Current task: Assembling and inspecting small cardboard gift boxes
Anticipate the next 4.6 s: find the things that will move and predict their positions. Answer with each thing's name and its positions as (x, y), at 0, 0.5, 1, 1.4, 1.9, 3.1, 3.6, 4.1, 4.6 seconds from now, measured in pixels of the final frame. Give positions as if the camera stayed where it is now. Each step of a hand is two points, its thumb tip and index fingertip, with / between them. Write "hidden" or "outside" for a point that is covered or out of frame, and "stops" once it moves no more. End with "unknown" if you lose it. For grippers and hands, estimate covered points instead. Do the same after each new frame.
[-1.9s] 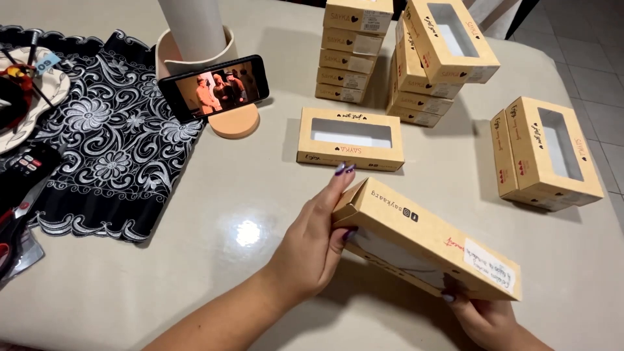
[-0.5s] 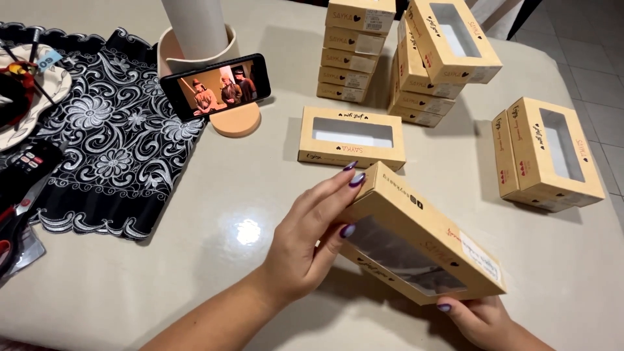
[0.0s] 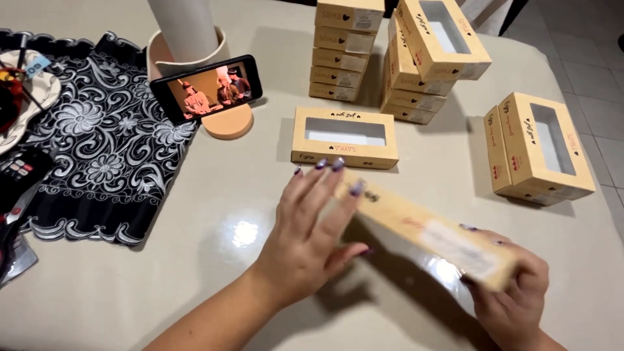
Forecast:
tan cardboard window gift box: (419, 229) (392, 238) (387, 235) (387, 236) (383, 228) (390, 243) (404, 255) (437, 254) (440, 248)
left hand: (369, 248)/(355, 192) (362, 242)/(387, 229) (365, 237)/(385, 229) (364, 236)/(386, 226) (352, 229)/(374, 213) (364, 243)/(379, 239) (371, 260)/(399, 249) (401, 308)/(409, 306) (381, 278)/(400, 279)
right hand: (465, 274)/(489, 259) (452, 298)/(475, 271) (441, 286)/(462, 267) (450, 282)/(472, 276) (466, 283)/(461, 270) (468, 261)/(450, 271) (468, 290)/(459, 239) (466, 323)/(492, 267) (459, 298)/(483, 262)

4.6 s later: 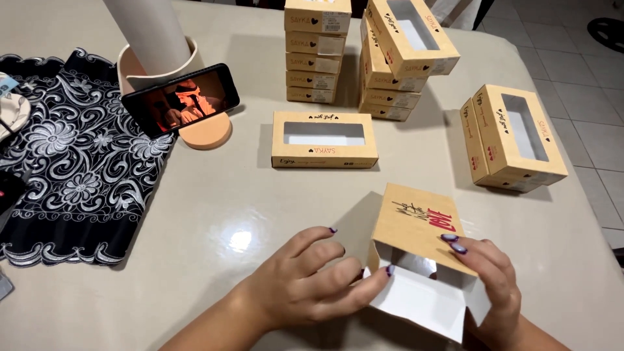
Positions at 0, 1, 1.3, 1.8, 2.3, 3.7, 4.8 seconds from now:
tan cardboard window gift box: (419, 242) (412, 249) (411, 249) (431, 261) (406, 274) (400, 267) (393, 251)
left hand: (361, 277)/(380, 276) (379, 316)/(395, 306) (378, 320)/(391, 307) (371, 315)/(387, 305) (385, 322)/(405, 318) (387, 335)/(390, 327) (382, 344)/(400, 308)
right hand: (444, 289)/(464, 252) (446, 290)/(456, 256) (435, 297)/(446, 262) (479, 306)/(490, 253) (478, 307)/(449, 261) (485, 310)/(467, 277) (460, 290)/(434, 271)

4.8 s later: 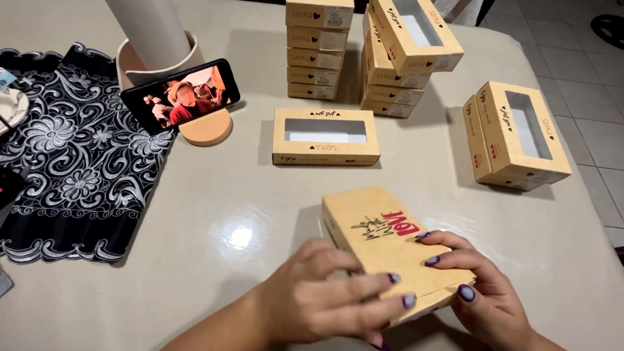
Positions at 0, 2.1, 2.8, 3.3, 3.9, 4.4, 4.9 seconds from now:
tan cardboard window gift box: (395, 249) (499, 234) (405, 221) (424, 277) (414, 238) (606, 114) (571, 112)
left hand: (384, 342)/(402, 306) (381, 287)/(407, 294) (371, 295)/(390, 293) (368, 281)/(369, 251) (370, 274)/(379, 245) (303, 201)/(293, 157) (297, 186)/(291, 150)
right hand: (463, 287)/(437, 269) (454, 268)/(477, 230) (436, 264)/(452, 244) (447, 277)/(436, 239) (459, 289)/(461, 264) (590, 184)/(596, 163) (558, 183)/(580, 154)

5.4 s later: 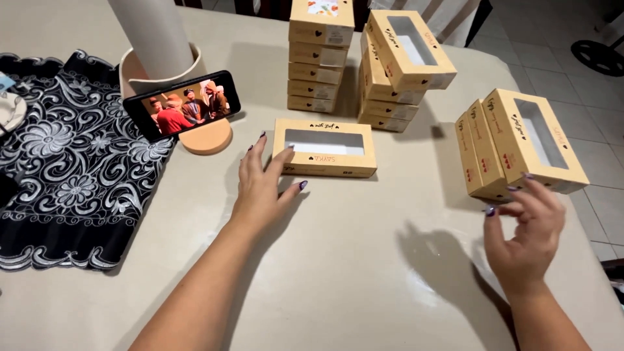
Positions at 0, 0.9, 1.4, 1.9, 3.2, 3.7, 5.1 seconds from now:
tan cardboard window gift box: (325, 147) (362, 233) (396, 228) (396, 242) (408, 238) (396, 250) (399, 254)
left hand: (297, 186)/(291, 154) (312, 224)/(314, 185) (314, 235)/(318, 216) (327, 256)/(338, 240) (351, 298)/(357, 286) (325, 279)/(347, 264) (356, 313)/(363, 269)
right hand: (498, 209)/(517, 193) (418, 257)/(404, 241) (443, 258)/(451, 219) (436, 251)/(445, 223) (439, 245)/(451, 219) (428, 257)/(436, 230) (431, 260)/(437, 232)

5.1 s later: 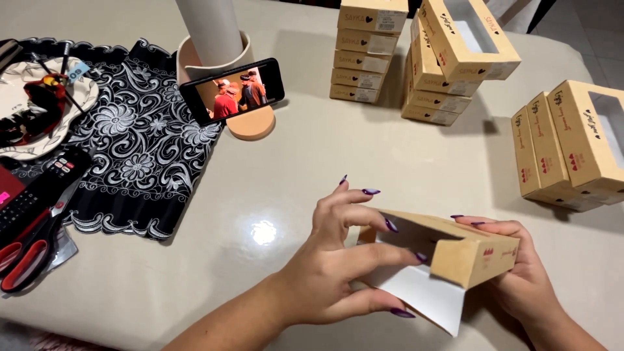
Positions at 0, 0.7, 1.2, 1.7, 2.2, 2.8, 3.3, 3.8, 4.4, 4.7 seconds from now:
tan cardboard window gift box: (444, 252) (450, 243) (452, 225) (464, 221) (465, 232) (452, 227) (438, 221) (425, 219) (442, 212) (465, 202)
left hand: (399, 305)/(409, 262) (399, 316)/(385, 254) (401, 319)/(390, 232) (407, 272)/(417, 228) (369, 226)/(360, 192) (381, 231)/(368, 212) (374, 220)/(358, 189) (402, 275)/(407, 251) (401, 282)/(429, 276) (383, 264)/(378, 246)
right hand: (476, 262)/(485, 233) (487, 261)/(489, 233) (484, 251)/(513, 227) (494, 261)/(522, 237) (479, 282)/(542, 252) (512, 280)/(566, 249) (472, 261)/(512, 231) (488, 262)/(494, 234) (496, 257)/(516, 227) (486, 254)/(494, 231)

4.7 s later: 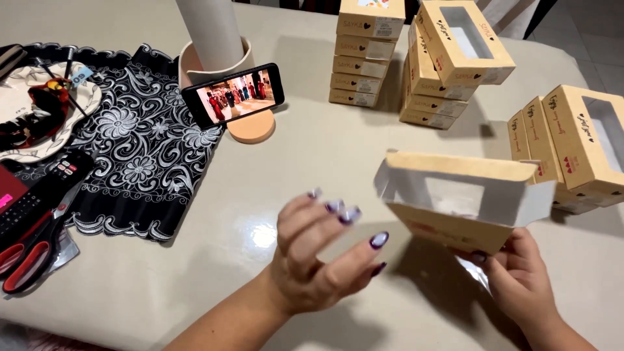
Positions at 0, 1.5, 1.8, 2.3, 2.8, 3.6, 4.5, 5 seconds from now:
tan cardboard window gift box: (460, 205) (407, 229) (408, 230) (403, 225) (396, 216) (425, 254) (433, 247) (434, 243)
left hand: (378, 264)/(373, 246) (372, 230)/(393, 224) (374, 231)/(393, 226) (377, 231)/(393, 228) (358, 219)/(376, 208) (410, 280)/(431, 273) (438, 324)/(462, 332) (444, 330)/(446, 332)
right hand: (481, 257)/(489, 234) (469, 283)/(495, 265) (469, 282)/(494, 265) (465, 281)/(487, 271) (491, 309)/(490, 285) (487, 311)/(480, 303) (500, 344)/(489, 321) (479, 327)/(468, 322)

